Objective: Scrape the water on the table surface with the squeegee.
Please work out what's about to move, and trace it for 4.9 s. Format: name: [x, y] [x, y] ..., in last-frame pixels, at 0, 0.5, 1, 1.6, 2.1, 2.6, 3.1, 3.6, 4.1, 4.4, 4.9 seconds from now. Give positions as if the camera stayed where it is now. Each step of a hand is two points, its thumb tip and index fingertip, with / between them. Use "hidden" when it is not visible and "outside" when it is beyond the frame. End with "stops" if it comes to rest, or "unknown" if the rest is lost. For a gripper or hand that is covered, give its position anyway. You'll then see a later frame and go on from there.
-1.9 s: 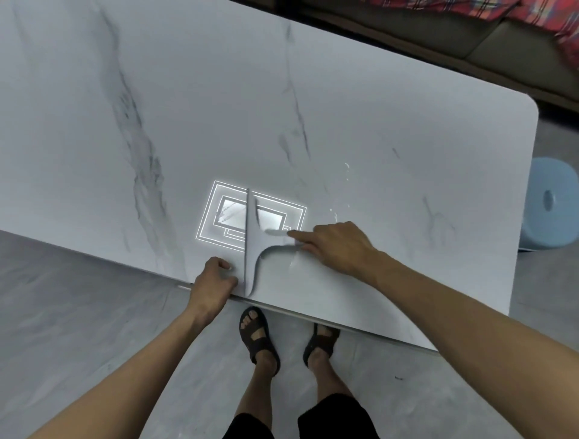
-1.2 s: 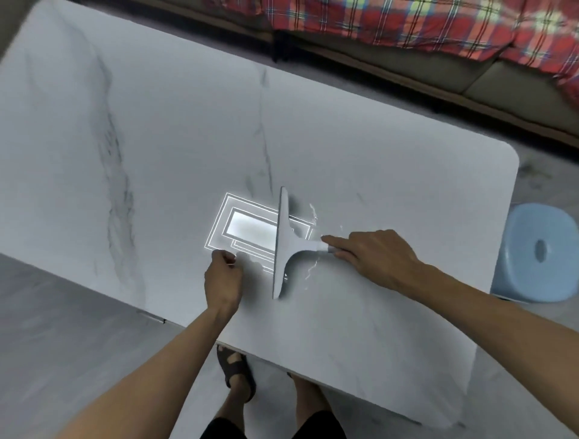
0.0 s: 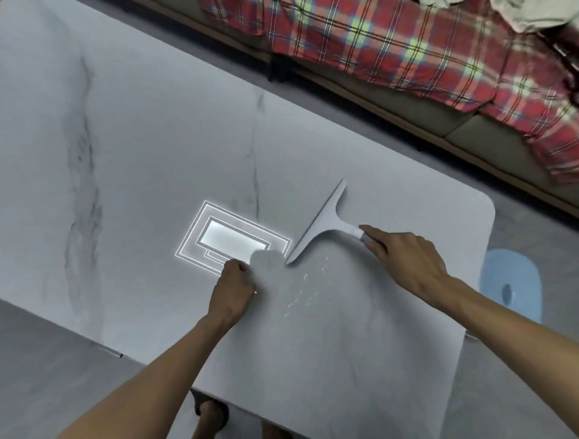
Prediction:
white squeegee: [329, 222] [130, 298] [168, 290] [297, 183] [285, 179] [354, 136] [379, 214] [404, 171] [426, 165] [372, 184] [389, 281]
left hand: [247, 274]/[244, 273] [99, 340]/[92, 326] [131, 342]/[128, 327] [224, 283]/[225, 273] [234, 269]/[234, 265] [265, 264]/[265, 258] [269, 257]/[267, 250] [276, 261]/[268, 250] [276, 263]/[267, 249] [273, 266]/[266, 260] [249, 287]/[250, 286]
right hand: [364, 233]/[357, 229] [180, 289]/[154, 281] [226, 293]/[206, 279] [324, 199]/[321, 192] [314, 204]/[309, 188] [370, 151]/[371, 161] [400, 238]/[398, 222] [406, 209]/[410, 184] [428, 187]/[422, 180] [376, 222]/[379, 198] [411, 318]/[405, 289]

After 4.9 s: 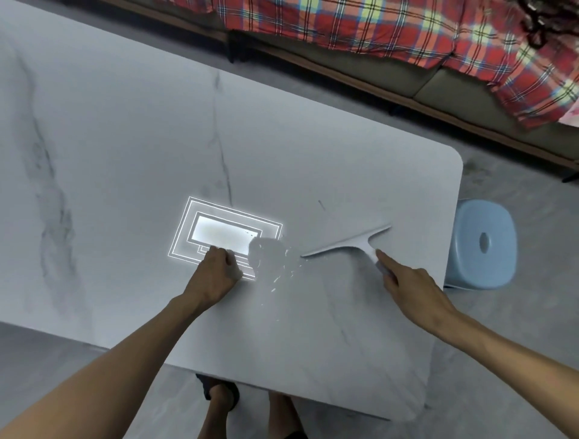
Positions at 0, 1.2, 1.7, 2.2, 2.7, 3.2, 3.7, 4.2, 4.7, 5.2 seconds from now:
white squeegee: [360, 242] [303, 267] [347, 306] [163, 394] [262, 332] [309, 362] [273, 384] [391, 387] [242, 403] [162, 375]
left hand: [229, 269]/[229, 267] [205, 334]/[210, 322] [204, 339]/[199, 347] [140, 363]/[139, 373] [202, 368]/[202, 358] [219, 370]/[225, 357] [232, 396]/[236, 379] [302, 415]/[298, 394] [198, 415]/[191, 406] [161, 390]/[150, 375]
right hand: [383, 272]/[376, 247] [347, 306]/[330, 277] [382, 346]/[374, 317] [213, 390]/[195, 370] [313, 352]/[301, 328] [357, 394]/[344, 364] [320, 395]/[304, 372] [438, 403]/[417, 374] [281, 389]/[260, 375] [206, 360]/[190, 352]

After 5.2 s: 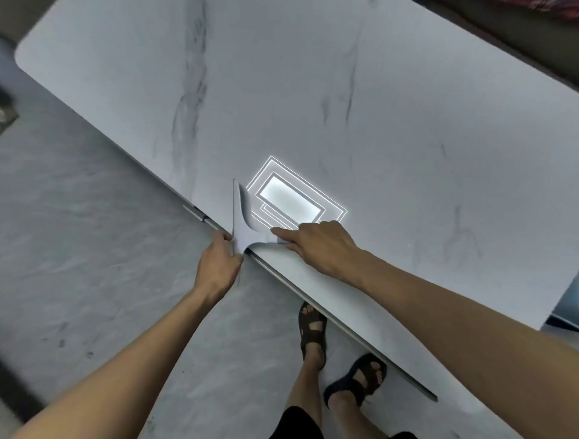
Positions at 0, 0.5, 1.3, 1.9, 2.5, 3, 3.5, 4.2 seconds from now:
white squeegee: [245, 235] [419, 279] outside [564, 193] outside outside [568, 196] outside
left hand: [236, 255]/[229, 239] [342, 274]/[338, 257] [415, 216]/[411, 205] [419, 203]/[411, 191] [423, 213]/[414, 193] [424, 214]/[412, 194] [402, 229]/[399, 221] [400, 292]/[391, 281]
right hand: [286, 239]/[273, 228] [483, 309]/[464, 283] outside outside outside outside [578, 254]/outside outside

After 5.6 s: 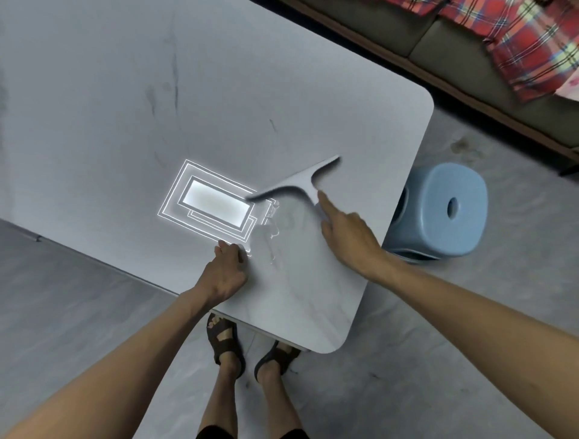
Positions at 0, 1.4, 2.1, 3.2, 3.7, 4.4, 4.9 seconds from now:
white squeegee: [303, 180] [269, 307] [214, 316] [395, 313] [361, 317] [345, 338] [342, 353]
left hand: [235, 277]/[240, 264] [208, 315]/[214, 301] [181, 302]/[180, 295] [280, 332]/[282, 314] [284, 330]/[283, 314] [270, 339]/[271, 315] [261, 330]/[264, 312]
right hand: [328, 221]/[321, 188] [314, 329]/[303, 302] [253, 320]/[245, 299] [438, 353]/[428, 332] [409, 350]/[402, 331] [391, 361]/[383, 343] [386, 362]/[371, 343]

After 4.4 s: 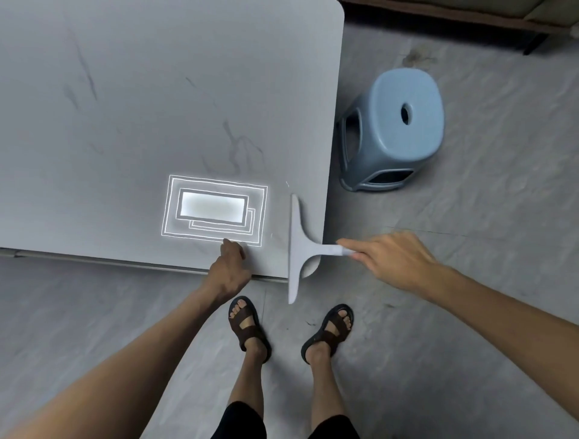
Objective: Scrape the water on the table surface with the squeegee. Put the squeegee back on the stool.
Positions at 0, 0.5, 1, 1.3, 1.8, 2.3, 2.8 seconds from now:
white squeegee: [303, 248] [297, 256] [306, 188] [367, 198] [331, 128] [325, 242] [398, 194]
left hand: [239, 273]/[237, 254] [228, 267]/[228, 252] [245, 263]/[243, 246] [265, 254]/[268, 239] [273, 262]/[270, 247] [254, 275]/[252, 260] [283, 238]/[281, 231]
right hand: [350, 253]/[340, 242] [335, 249]/[325, 241] [344, 182]/[336, 177] [416, 211]/[407, 204] [349, 153]/[344, 144] [375, 267]/[358, 242] [435, 218]/[426, 223]

